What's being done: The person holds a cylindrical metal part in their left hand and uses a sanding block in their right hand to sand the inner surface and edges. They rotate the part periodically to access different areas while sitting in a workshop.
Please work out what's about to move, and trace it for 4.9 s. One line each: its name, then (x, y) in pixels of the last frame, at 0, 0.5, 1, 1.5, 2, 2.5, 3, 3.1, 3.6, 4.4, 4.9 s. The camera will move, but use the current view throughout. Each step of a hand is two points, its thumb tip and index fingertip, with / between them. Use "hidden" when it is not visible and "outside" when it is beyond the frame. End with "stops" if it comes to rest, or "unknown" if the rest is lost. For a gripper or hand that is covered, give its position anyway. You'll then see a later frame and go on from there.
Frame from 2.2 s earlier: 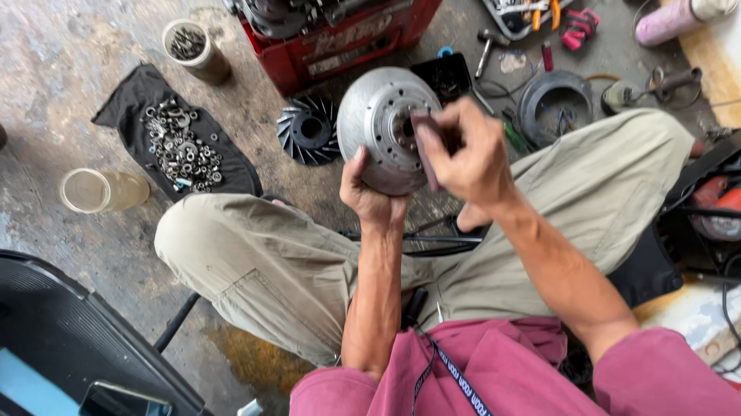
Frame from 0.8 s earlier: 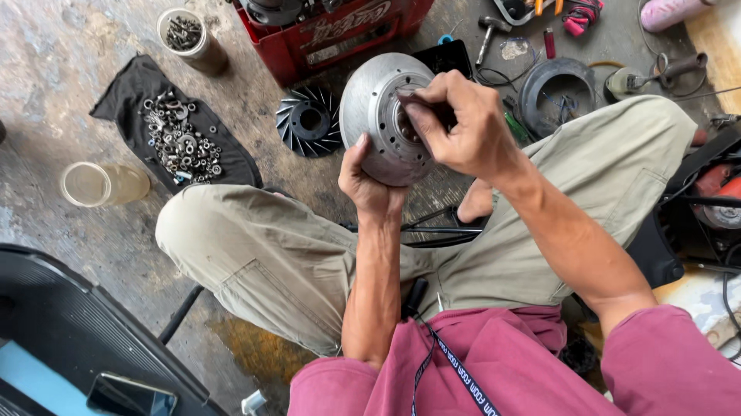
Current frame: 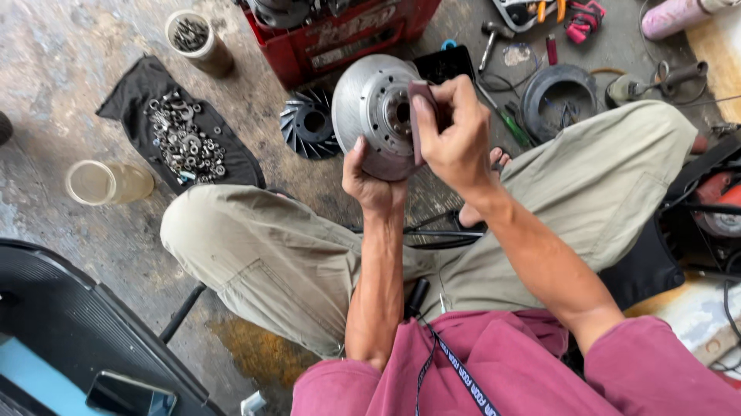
round silver metal flywheel: (383, 116) (383, 117) (383, 117) (380, 117) (380, 113) (379, 115) (377, 116) (377, 116) (382, 116) (371, 73) (353, 18)
maroon sandpaper block: (420, 118) (420, 124) (421, 132) (418, 123) (413, 104) (412, 126) (412, 135) (411, 114) (413, 121) (417, 78) (396, 28)
left hand: (358, 142)/(370, 115) (361, 139)/(373, 113) (362, 137)/(373, 109) (356, 140)/(369, 112) (355, 136)/(369, 111) (353, 143)/(365, 117) (351, 140)/(363, 114) (353, 139)/(364, 114) (356, 142)/(367, 118) (341, 99)/(359, 73) (317, 25)/outside
right hand: (423, 99)/(433, 101) (418, 125)/(430, 114) (419, 133)/(426, 116) (416, 122)/(427, 105) (410, 107)/(421, 91) (412, 122)/(427, 106) (409, 135)/(422, 120) (410, 116)/(422, 99) (411, 122)/(422, 106) (417, 78)/(431, 50) (390, 13)/outside

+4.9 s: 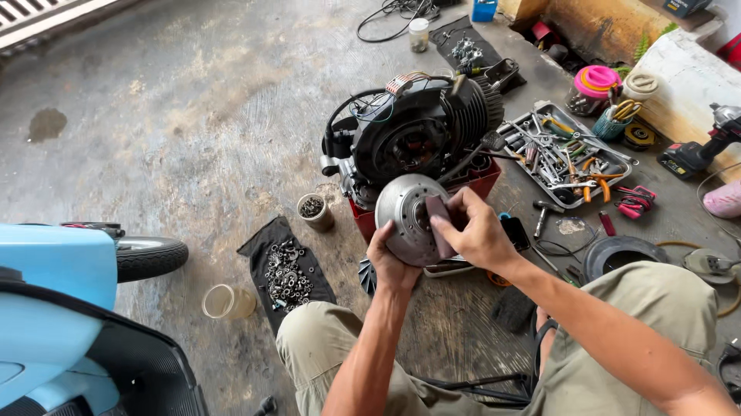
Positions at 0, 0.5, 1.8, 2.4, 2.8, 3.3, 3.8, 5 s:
round silver metal flywheel: (412, 217) (410, 216) (395, 210) (393, 212) (398, 212) (412, 213) (430, 204) (427, 199)
maroon sandpaper block: (440, 223) (437, 222) (420, 219) (421, 223) (454, 188) (459, 199) (477, 194) (478, 194)
left hand: (389, 221)/(408, 207) (388, 222)/(402, 208) (371, 222)/(381, 203) (370, 225)/(384, 207) (363, 228)/(368, 228) (362, 209)/(389, 231) (430, 217)/(379, 183) (372, 213)/(403, 200)
right hand: (436, 216)/(446, 205) (437, 214)/(448, 212) (420, 217)/(431, 212) (418, 219)/(432, 217) (457, 179)/(449, 168) (458, 190)/(454, 187) (478, 182)/(475, 191) (481, 178)/(472, 180)

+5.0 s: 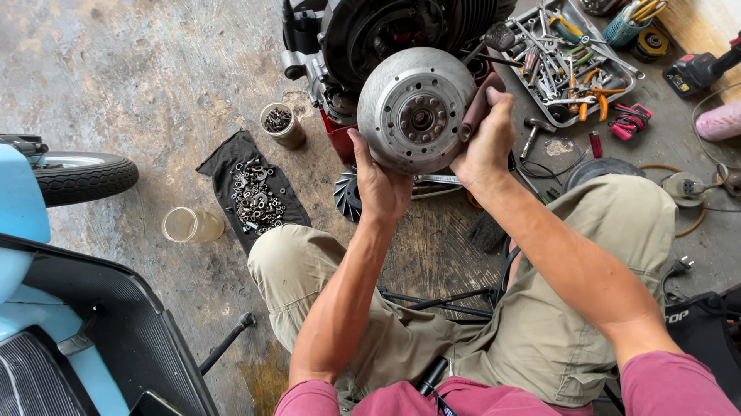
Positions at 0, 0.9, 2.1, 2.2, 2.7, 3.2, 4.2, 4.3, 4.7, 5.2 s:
round silver metal flywheel: (417, 111) (389, 127) (382, 123) (383, 124) (380, 126) (381, 126) (376, 124) stops
maroon sandpaper block: (480, 105) (405, 145) (393, 151) (393, 149) (405, 137) (404, 141) (407, 138) (399, 146) (419, 126) (404, 142)
left hand: (347, 128)/(386, 112) (332, 127)/(367, 121) (321, 132)/(347, 121) (321, 131)/(349, 119) (323, 128)/(355, 115) (324, 133)/(354, 120) (320, 129)/(350, 118) (319, 132)/(344, 117) (319, 132)/(345, 118) (327, 139)/(350, 131)
right hand: (488, 84)/(474, 86) (413, 159)/(396, 161) (398, 158)/(392, 166) (397, 160)/(388, 162) (409, 146)/(400, 149) (400, 150)/(397, 156) (414, 149)/(403, 157) (405, 156)/(394, 163) (422, 138)/(414, 140) (410, 160)/(391, 152)

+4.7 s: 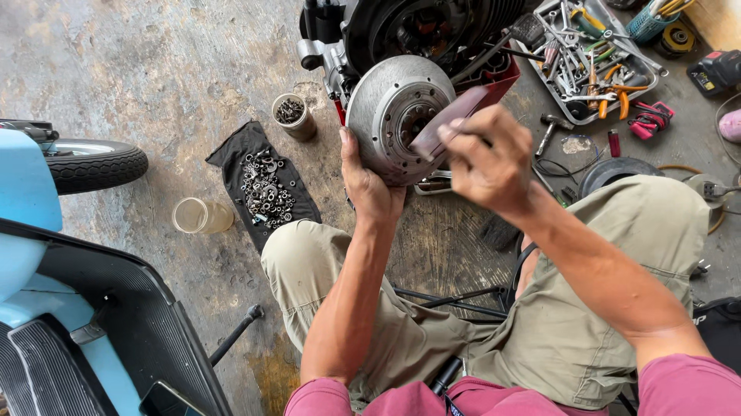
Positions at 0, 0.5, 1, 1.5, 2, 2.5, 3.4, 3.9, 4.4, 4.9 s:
round silver metal flywheel: (402, 119) (398, 116) (397, 115) (399, 116) (399, 119) (402, 114) (402, 120) (415, 127) (423, 137) (416, 135)
maroon sandpaper block: (448, 121) (432, 138) (431, 140) (439, 135) (434, 135) (431, 134) (431, 141) (456, 118) (446, 135) (444, 134)
left hand: (342, 126)/(369, 111) (350, 133)/(374, 125) (343, 130)/(373, 128) (345, 128)/(375, 120) (341, 121)/(372, 115) (343, 121)/(376, 112) (343, 123)/(370, 110) (352, 130)/(385, 111) (370, 121)/(400, 130) (364, 119)/(391, 125)
right hand: (451, 133)/(442, 136) (437, 156)/(418, 148) (432, 149)/(421, 150) (439, 151)/(425, 153) (438, 161)/(424, 157) (438, 161)/(416, 152) (443, 146)/(431, 146) (456, 128)/(459, 110) (435, 140)/(434, 130) (436, 137)/(434, 130)

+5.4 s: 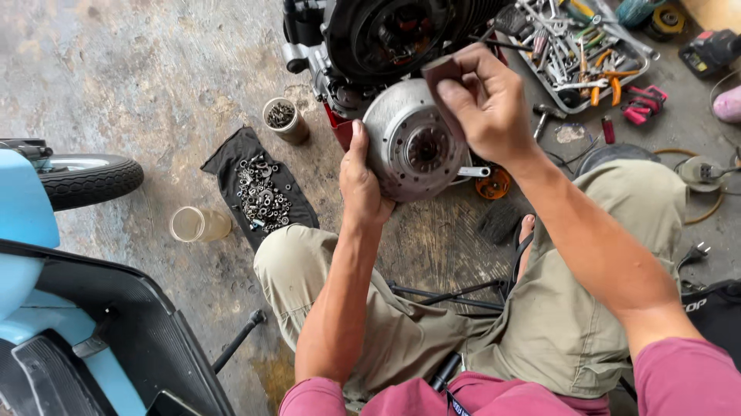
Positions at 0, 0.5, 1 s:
round silver metal flywheel: (413, 140) (424, 134) (438, 131)
maroon sandpaper block: (446, 88) (470, 100) (486, 103)
left hand: (356, 126)/(389, 122) (391, 124)/(382, 106) (411, 142)/(395, 95)
right hand: (444, 90)/(443, 78) (470, 83)/(460, 79) (487, 85)/(483, 83)

